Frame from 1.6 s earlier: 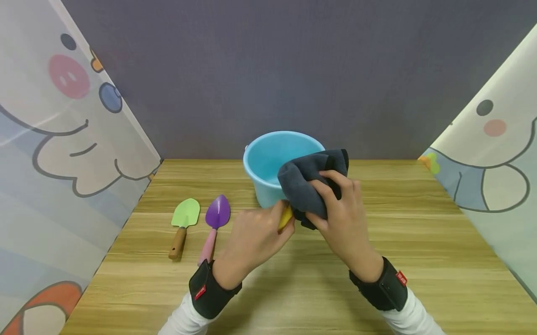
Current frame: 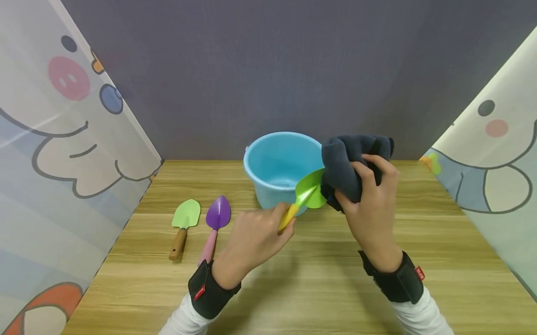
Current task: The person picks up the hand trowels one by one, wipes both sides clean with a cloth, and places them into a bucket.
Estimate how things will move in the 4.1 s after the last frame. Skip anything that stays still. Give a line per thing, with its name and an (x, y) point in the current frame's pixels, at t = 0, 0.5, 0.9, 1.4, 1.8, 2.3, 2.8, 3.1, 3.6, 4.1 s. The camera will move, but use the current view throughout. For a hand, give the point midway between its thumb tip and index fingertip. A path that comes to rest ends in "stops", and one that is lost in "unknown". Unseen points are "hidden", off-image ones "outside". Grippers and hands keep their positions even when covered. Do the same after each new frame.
dark gray cloth: (351, 165) (361, 163) (363, 162) (367, 161) (374, 162) (326, 176) (296, 188) (297, 188) (305, 184) (319, 180)
green trowel with yellow handle: (299, 202) (298, 201) (293, 199) (292, 188) (292, 191) (292, 192) (338, 167) (338, 167) (279, 208) (293, 200)
left hand: (288, 220) (285, 219) (282, 215) (281, 204) (283, 204) (282, 203) (277, 206) (278, 207) (281, 207) (286, 207)
right hand: (348, 175) (358, 168) (361, 167) (364, 167) (370, 170) (324, 194) (294, 209) (294, 209) (302, 203) (318, 193)

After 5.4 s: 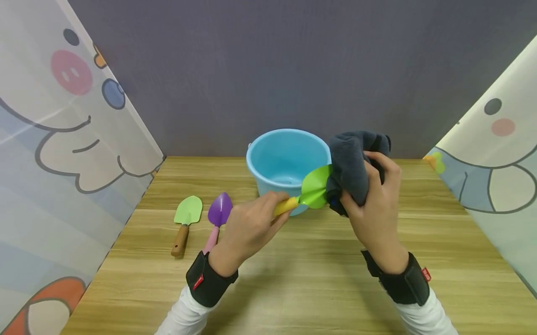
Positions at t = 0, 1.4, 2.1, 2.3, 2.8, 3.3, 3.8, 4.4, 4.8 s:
dark gray cloth: (353, 165) (364, 162) (370, 160) (373, 160) (379, 159) (361, 170) (311, 184) (309, 182) (312, 180)
green trowel with yellow handle: (301, 199) (299, 196) (293, 189) (291, 185) (286, 180) (291, 185) (280, 214) (280, 216) (284, 213)
left hand: (289, 207) (286, 204) (281, 197) (279, 195) (275, 188) (283, 195) (289, 208) stops
right hand: (353, 175) (365, 168) (370, 167) (372, 166) (376, 167) (357, 182) (305, 207) (304, 202) (309, 197)

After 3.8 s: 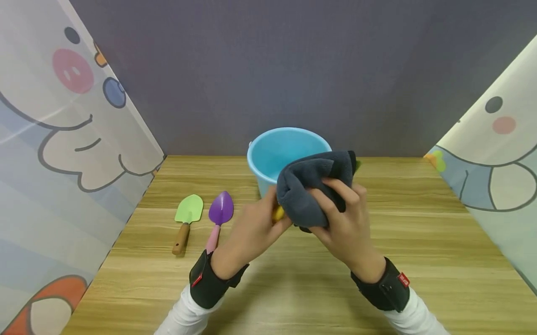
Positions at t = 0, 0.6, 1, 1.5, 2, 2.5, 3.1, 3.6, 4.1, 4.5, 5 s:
dark gray cloth: (312, 182) (310, 180) (313, 178) (324, 175) (348, 164) (365, 160) (373, 157) (374, 157) (373, 157) stops
green trowel with yellow handle: (281, 212) (281, 214) (285, 211) (292, 206) (299, 197) (297, 192) (287, 183) (273, 152) (288, 159) (290, 168) (291, 178)
left hand: (290, 206) (289, 206) (290, 204) (292, 209) (291, 207) (284, 205) (276, 195) (262, 159) (279, 158) (282, 174) (290, 173)
right hand: (307, 204) (305, 200) (310, 195) (319, 191) (340, 178) (361, 168) (370, 166) (370, 165) (367, 165) stops

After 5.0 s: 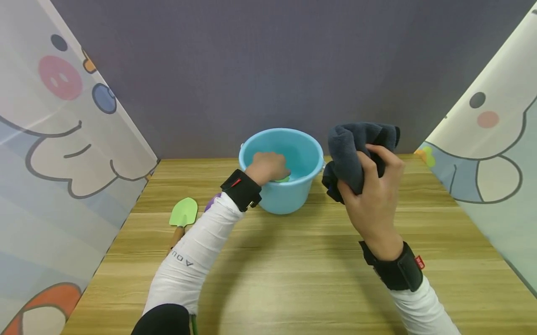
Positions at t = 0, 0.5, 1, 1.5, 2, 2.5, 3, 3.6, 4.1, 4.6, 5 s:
dark gray cloth: (357, 155) (351, 159) (349, 158) (342, 161) (322, 171) (318, 190) (302, 183) (300, 177) (300, 177) (309, 170) (321, 164)
purple trowel with pink handle: (210, 205) (210, 205) (210, 205) (210, 205) (213, 225) (202, 211) (237, 183) (333, 153) (278, 196) (284, 190) (286, 183)
left hand: (282, 173) (274, 160) (228, 174) (203, 225) (205, 237) (193, 222) (231, 193) (276, 198) (276, 199) stops
right hand: (352, 163) (348, 166) (346, 166) (339, 169) (321, 182) (317, 201) (304, 197) (296, 190) (295, 190) (305, 184) (319, 174)

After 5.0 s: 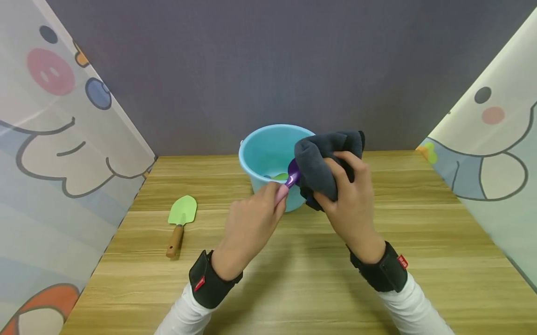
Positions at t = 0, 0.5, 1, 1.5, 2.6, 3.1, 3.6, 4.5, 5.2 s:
dark gray cloth: (324, 163) (339, 157) (346, 154) (345, 155) (335, 165) (297, 180) (301, 178) (325, 167) (351, 157)
purple trowel with pink handle: (289, 183) (288, 182) (286, 180) (285, 180) (280, 177) (336, 158) (337, 157) (287, 181) (286, 178)
left hand: (281, 196) (279, 196) (277, 195) (277, 192) (276, 183) (270, 187) (275, 185) (283, 182) (280, 181)
right hand: (322, 173) (337, 165) (343, 161) (343, 160) (331, 178) (294, 195) (295, 192) (323, 174) (349, 160)

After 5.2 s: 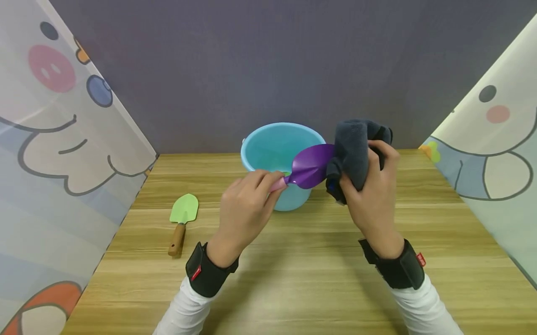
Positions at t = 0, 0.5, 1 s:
purple trowel with pink handle: (290, 179) (290, 178) (282, 165)
left hand: (283, 181) (283, 184) (272, 168)

